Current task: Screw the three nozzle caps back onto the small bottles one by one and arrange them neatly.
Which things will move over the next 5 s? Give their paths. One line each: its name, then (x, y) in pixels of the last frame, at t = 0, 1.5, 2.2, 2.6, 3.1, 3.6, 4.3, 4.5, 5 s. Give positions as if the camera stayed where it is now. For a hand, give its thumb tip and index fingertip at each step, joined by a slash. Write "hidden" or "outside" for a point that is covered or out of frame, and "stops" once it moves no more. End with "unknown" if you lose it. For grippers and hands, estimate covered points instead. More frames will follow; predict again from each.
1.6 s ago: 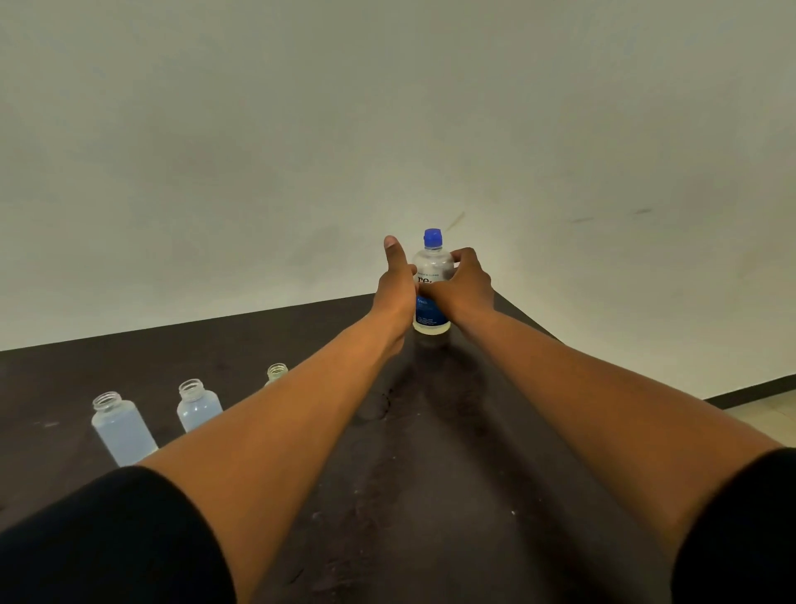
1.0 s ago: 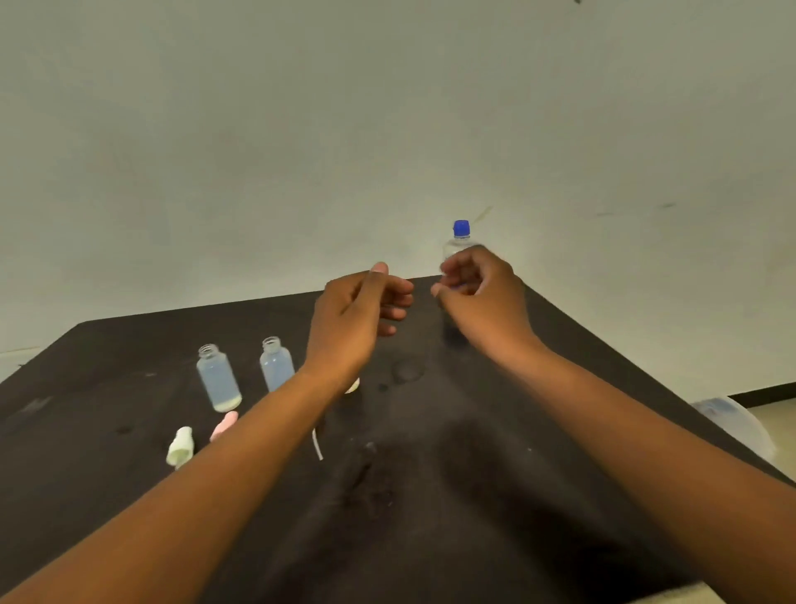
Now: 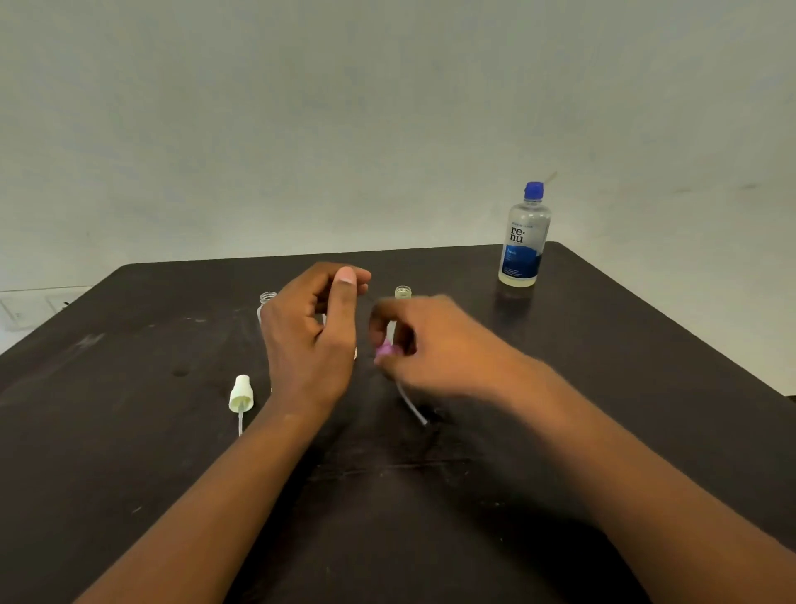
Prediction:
purple spray nozzle cap: (387, 352) (416, 264) (423, 292) stops
small clear bottle with purple print: (398, 316) (409, 319) (422, 338) stops
left hand: (332, 270)/(359, 275) (424, 307)/(411, 289) (435, 319)/(426, 306) (435, 326)/(425, 306) stops
right hand: (385, 352)/(378, 346) (415, 280)/(417, 236) (424, 310)/(427, 275) (424, 308)/(426, 278) (420, 307)/(428, 279) (417, 309)/(427, 278) (423, 305)/(426, 283) stops

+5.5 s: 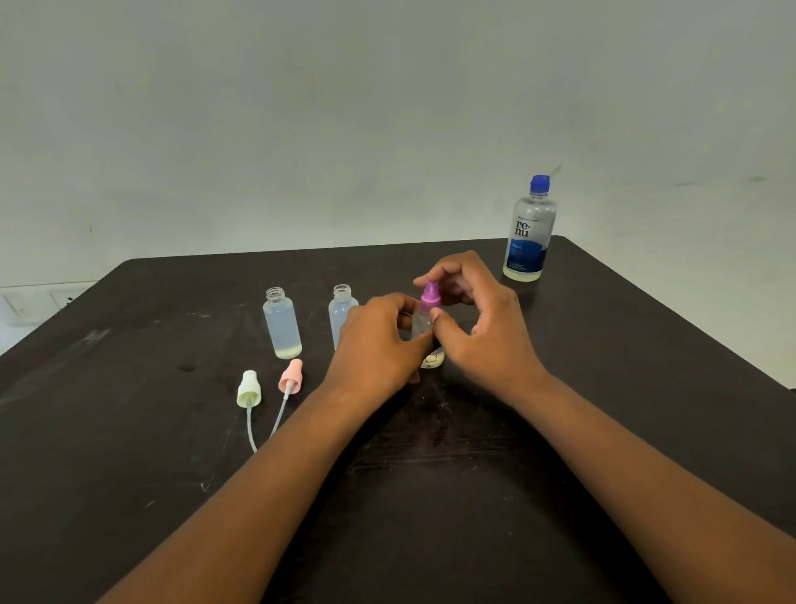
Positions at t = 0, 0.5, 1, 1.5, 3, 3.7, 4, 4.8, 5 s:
pink spray nozzle cap: (291, 376) (291, 376) (291, 376) (291, 376) (291, 376) (295, 371) (336, 334) (423, 278) (427, 259)
left hand: (437, 322)/(428, 305) (439, 325)/(432, 310) (443, 326)/(433, 307) (451, 331)/(439, 321) (414, 342)/(409, 341) (307, 372)/(281, 368) (343, 336)/(328, 333) (345, 304)/(318, 259) (343, 311)/(307, 270)
right hand: (433, 310)/(433, 279) (433, 308)/(438, 280) (432, 311)/(439, 282) (429, 312)/(445, 283) (420, 324)/(431, 304) (429, 284)/(436, 262) (403, 304)/(413, 268) (416, 282)/(438, 258) (418, 261)/(445, 240)

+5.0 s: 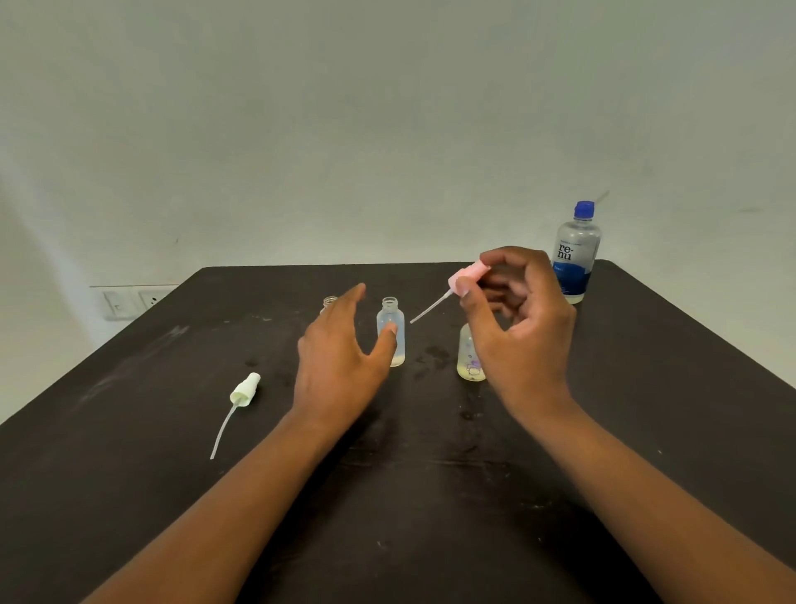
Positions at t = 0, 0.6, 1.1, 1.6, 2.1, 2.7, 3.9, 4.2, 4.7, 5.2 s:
pink spray nozzle cap: (469, 276) (406, 250) (392, 295) stops
left hand: (390, 321)/(359, 282) (402, 322)/(388, 305) (402, 327)/(389, 303) (395, 332)/(385, 305) (391, 333)/(383, 306) (382, 336)/(382, 307) (392, 332)/(384, 307) (388, 332)/(384, 308) (395, 330)/(387, 302) (398, 328)/(396, 310)
right hand: (461, 278)/(487, 260) (403, 251)/(415, 233) (387, 295)/(391, 279) (382, 296)/(389, 286) (384, 297)/(390, 291) (382, 307)/(388, 292) (386, 298)/(390, 294) (384, 298)/(389, 295) (391, 298)/(395, 294) (391, 309)/(394, 295)

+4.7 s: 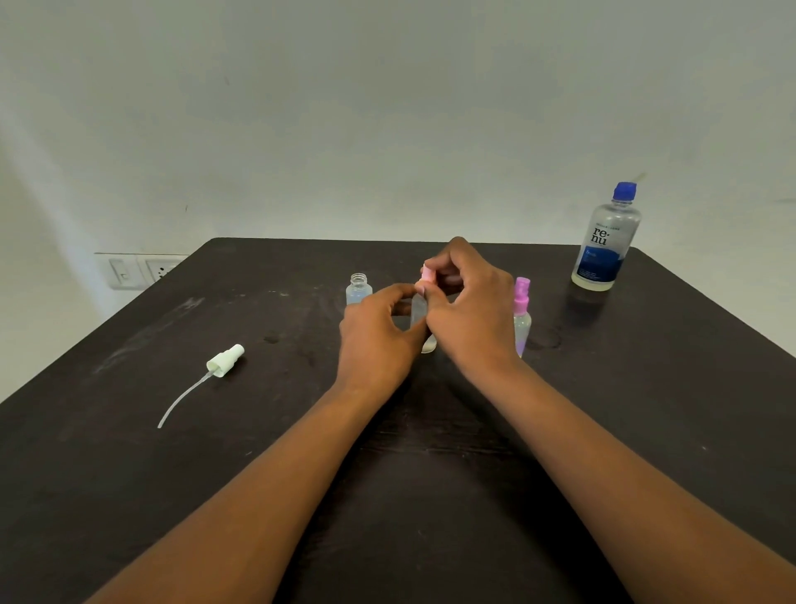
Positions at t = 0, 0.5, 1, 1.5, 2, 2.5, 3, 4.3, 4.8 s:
white spray nozzle cap: (225, 361) (225, 361) (225, 361) (225, 361) (225, 357) (252, 339) (394, 286) (446, 249) (431, 264)
small clear plastic bottle: (358, 294) (358, 294) (358, 294) (358, 294) (358, 294) (358, 294) (358, 294) (371, 315) (388, 332)
left hand: (428, 311)/(419, 282) (431, 309)/(428, 290) (426, 313)/(426, 294) (400, 332)/(394, 304) (242, 352)/(215, 335) (256, 336)/(254, 329) (395, 295)/(384, 274) (388, 314)/(374, 288) (404, 332)/(392, 301)
right hand: (425, 277)/(431, 273) (424, 289)/(430, 275) (422, 275)/(430, 268) (416, 289)/(427, 262) (418, 282)/(432, 256) (409, 288)/(420, 265) (401, 290)/(405, 273) (452, 246)/(476, 234) (434, 259)/(453, 244)

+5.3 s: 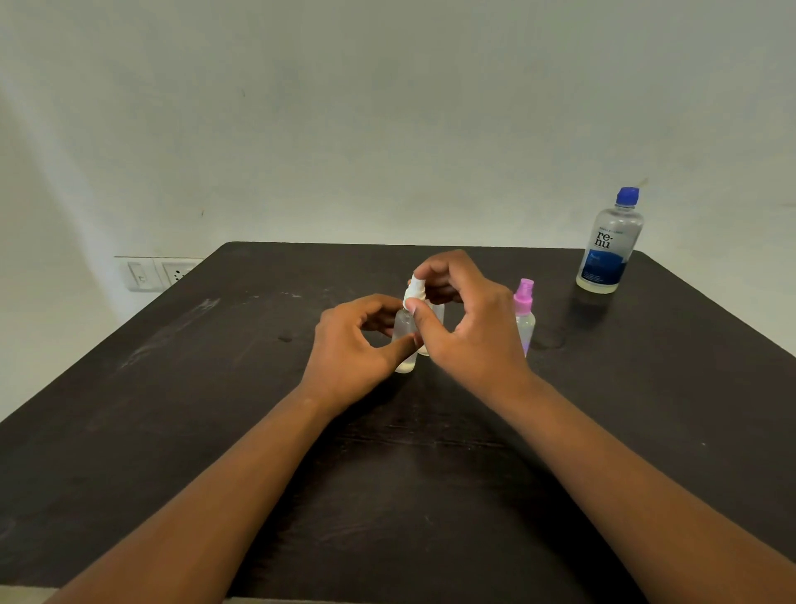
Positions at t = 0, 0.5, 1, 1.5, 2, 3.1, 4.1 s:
right hand: (411, 298)/(423, 275) (406, 305)/(417, 282) (408, 304)/(421, 290) (407, 304)/(417, 294) (407, 306)/(411, 293) (407, 312)/(411, 289) (392, 314)/(422, 300)

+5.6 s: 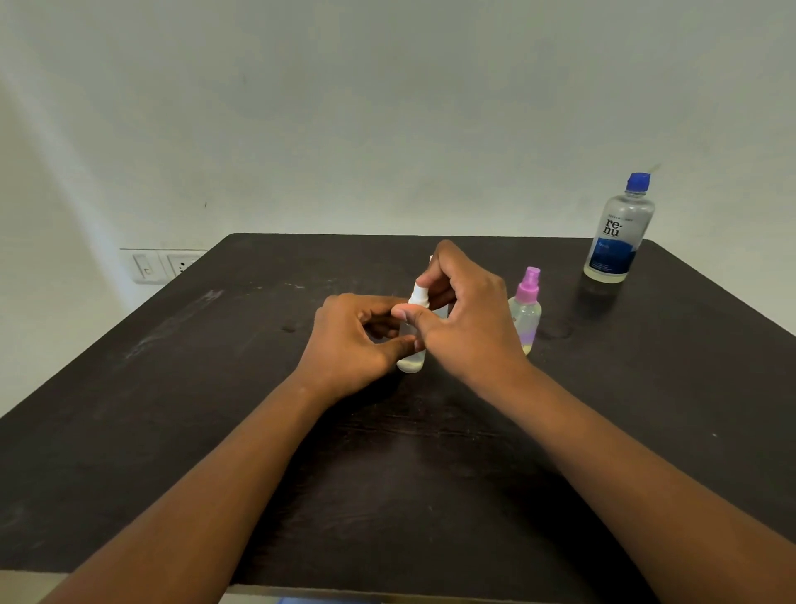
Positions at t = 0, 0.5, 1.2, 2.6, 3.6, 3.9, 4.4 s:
pink spray nozzle cap: hidden hidden (434, 274) (377, 208) (380, 209) (378, 201) (378, 201)
small clear plastic bottle: (439, 313) (439, 313) (433, 312) (378, 236) stops
white spray nozzle cap: (419, 296) (416, 294) (398, 292) (337, 202) (340, 209) (336, 201) (336, 201)
small clear plastic bottle: (412, 340) (407, 340) (399, 334) (338, 234) (341, 239) (340, 233) (340, 233)
left hand: (416, 337)/(419, 306) (416, 336)/(414, 309) (414, 337)/(396, 297) (348, 229)/(331, 222) (352, 241)/(329, 227) (353, 238)/(336, 218) (473, 328)/(467, 295)
right hand: (392, 307)/(424, 287) (391, 295)/(421, 284) (415, 308)/(437, 279) (372, 222)/(369, 211) (374, 230)/(385, 217) (376, 223)/(387, 187) (501, 289)/(521, 225)

